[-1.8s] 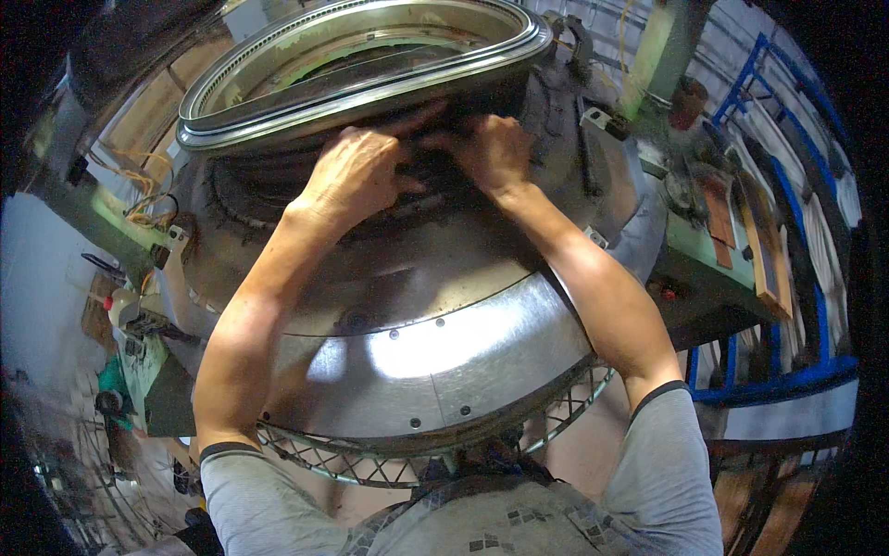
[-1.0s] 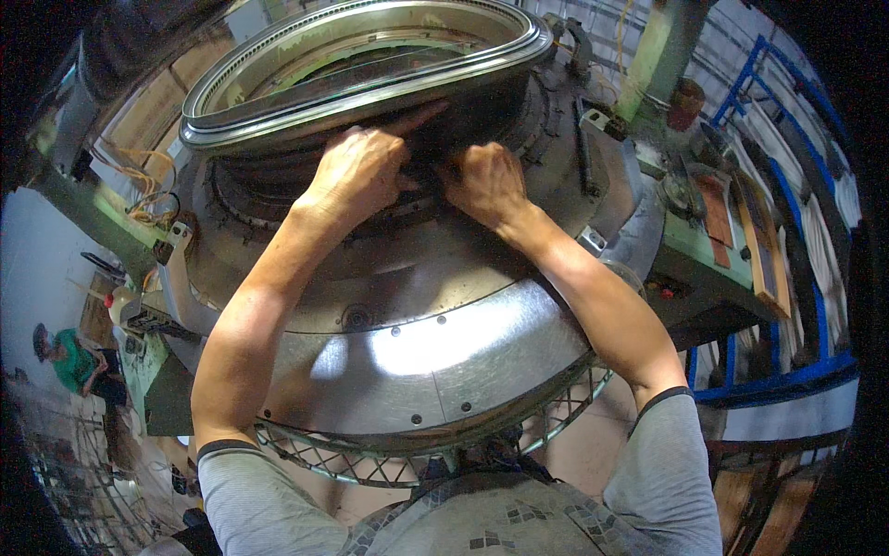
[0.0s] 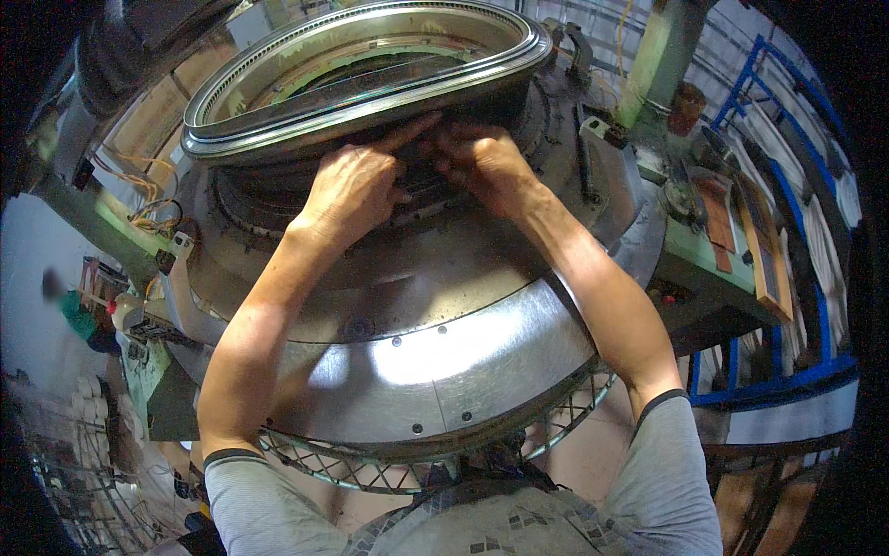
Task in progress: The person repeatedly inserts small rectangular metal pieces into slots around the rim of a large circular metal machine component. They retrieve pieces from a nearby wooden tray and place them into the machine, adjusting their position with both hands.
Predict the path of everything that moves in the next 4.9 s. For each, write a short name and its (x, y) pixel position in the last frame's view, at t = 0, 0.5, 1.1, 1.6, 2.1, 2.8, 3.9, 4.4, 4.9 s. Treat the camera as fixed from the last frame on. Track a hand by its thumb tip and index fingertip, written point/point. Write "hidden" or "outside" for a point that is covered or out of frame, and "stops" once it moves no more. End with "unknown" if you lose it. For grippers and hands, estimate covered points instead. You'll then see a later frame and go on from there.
single thin metal needle: (436, 150) (438, 155) (439, 148) hidden hidden (757, 366) (738, 237) (739, 237) hidden
left hand: (404, 193)/(410, 145) (392, 194)/(412, 143) (387, 314)/(393, 284) (452, 544)/(488, 516) (601, 518)/(621, 484) (679, 313)/(659, 296) (673, 315)/(654, 306) (679, 316)/(658, 309) (681, 312)/(663, 307)
right hand: (443, 140)/(430, 132) (441, 145)/(426, 137) (435, 137)/(438, 150) (481, 496)/(459, 485) (678, 441)/(614, 442) (775, 355)/(766, 365) (748, 242)/(745, 238) (748, 243)/(746, 239) (756, 246)/(751, 239)

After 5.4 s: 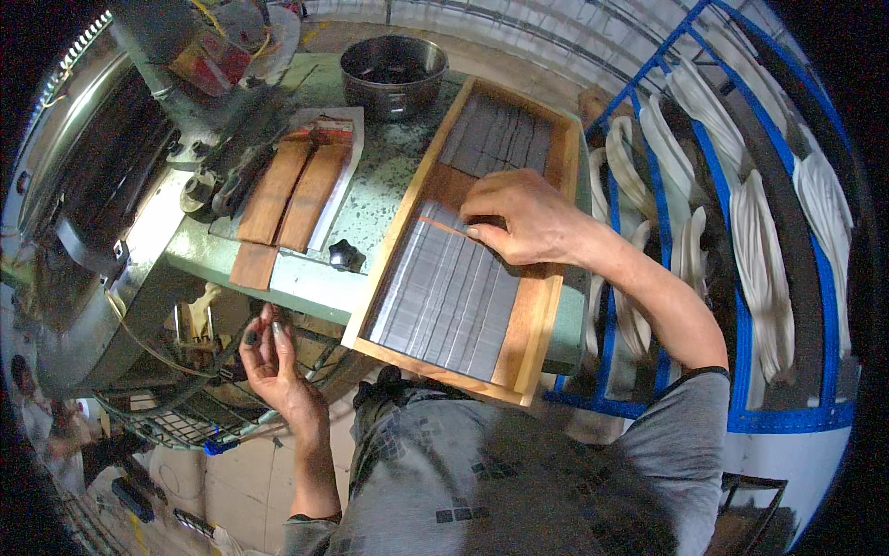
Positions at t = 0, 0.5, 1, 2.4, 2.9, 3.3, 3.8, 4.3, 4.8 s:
bundle of flat metal needles: (447, 213) (449, 209) (495, 157) (211, 452) (136, 462) (49, 359) (58, 334) (56, 343) (68, 383)
left hand: (278, 334)/(260, 319) (373, 247)/(365, 218) (508, 154)/(492, 114) (210, 479)/(205, 453) (143, 472)/(133, 460) (50, 374)/(44, 361) (55, 346)/(47, 331) (53, 346)/(43, 337) (72, 402)/(63, 381)
right hand: (478, 232)/(472, 220) (474, 225)/(480, 208) (520, 205)/(536, 187) (242, 431)/(243, 413) (292, 298)/(284, 279) (347, 259)/(354, 247) (369, 264)/(365, 275) (292, 342)/(306, 335) (233, 439)/(242, 435)

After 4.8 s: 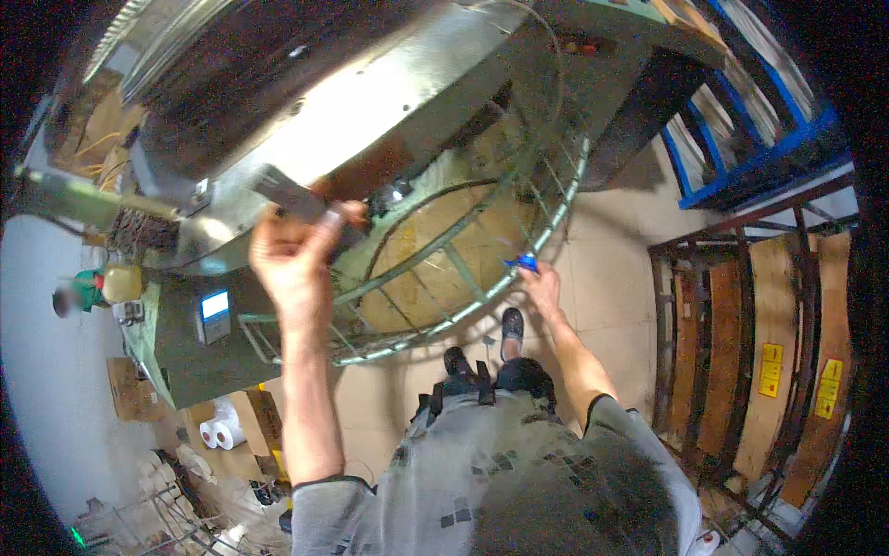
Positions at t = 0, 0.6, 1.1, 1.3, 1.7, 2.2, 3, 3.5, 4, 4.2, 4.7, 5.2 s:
bundle of flat metal needles: (306, 204) (351, 246) (331, 250) (340, 251) (324, 238) (279, 166) stops
small bundle of flat metal needles: hidden hidden hidden hidden hidden hidden (315, 141) (268, 81) (259, 70) (258, 71) (262, 70) (339, 247)
blue air blow gun: (524, 263) (460, 319) (469, 325) (504, 259) (513, 263) (513, 255) stops
left hand: (334, 217)/(306, 186) (361, 270)/(336, 234) (344, 253)/(323, 230) (356, 253)/(335, 232) (342, 240)/(321, 217) (287, 179)/(279, 152) (264, 182)/(255, 150) (262, 75)/(254, 65) (254, 65)/(250, 61) (251, 68)/(248, 64) (255, 63)/(252, 59) (351, 255)/(349, 244)
right hand: (520, 271)/(525, 263) (438, 333)/(457, 337) (453, 338)/(465, 330) (488, 271)/(498, 257) (501, 260)/(506, 240) (301, 228)/(302, 216) (332, 163)/(336, 145) (285, 99)/(278, 95) (269, 79)/(270, 79) (265, 78)/(264, 79) (271, 80)/(271, 76) (333, 226)/(326, 192)

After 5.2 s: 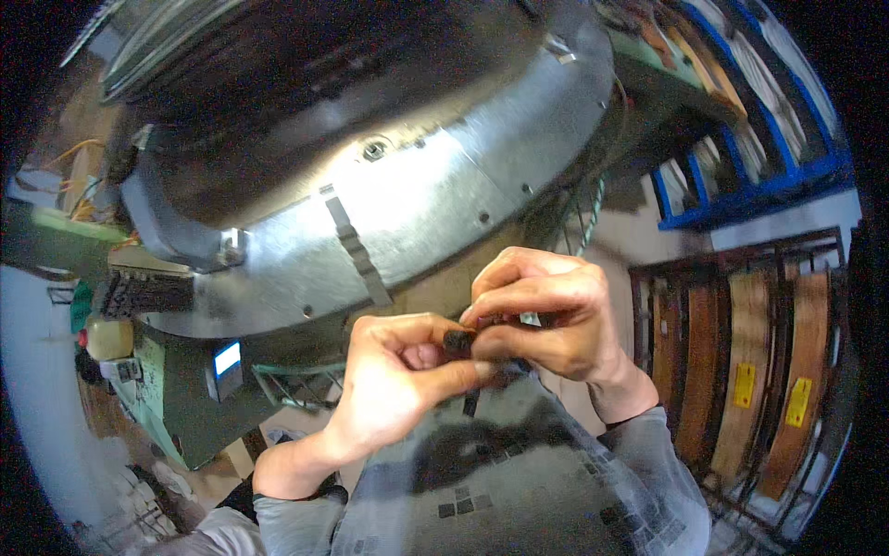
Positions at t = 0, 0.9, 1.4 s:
small bundle of flat metal needles: (476, 368) (537, 364) (525, 347)
left hand: (479, 369)/(470, 354) (521, 395)/(520, 369) (509, 376)/(511, 353)
right hand: (476, 350)/(471, 314) (537, 344)/(540, 347) (524, 339)/(522, 340)

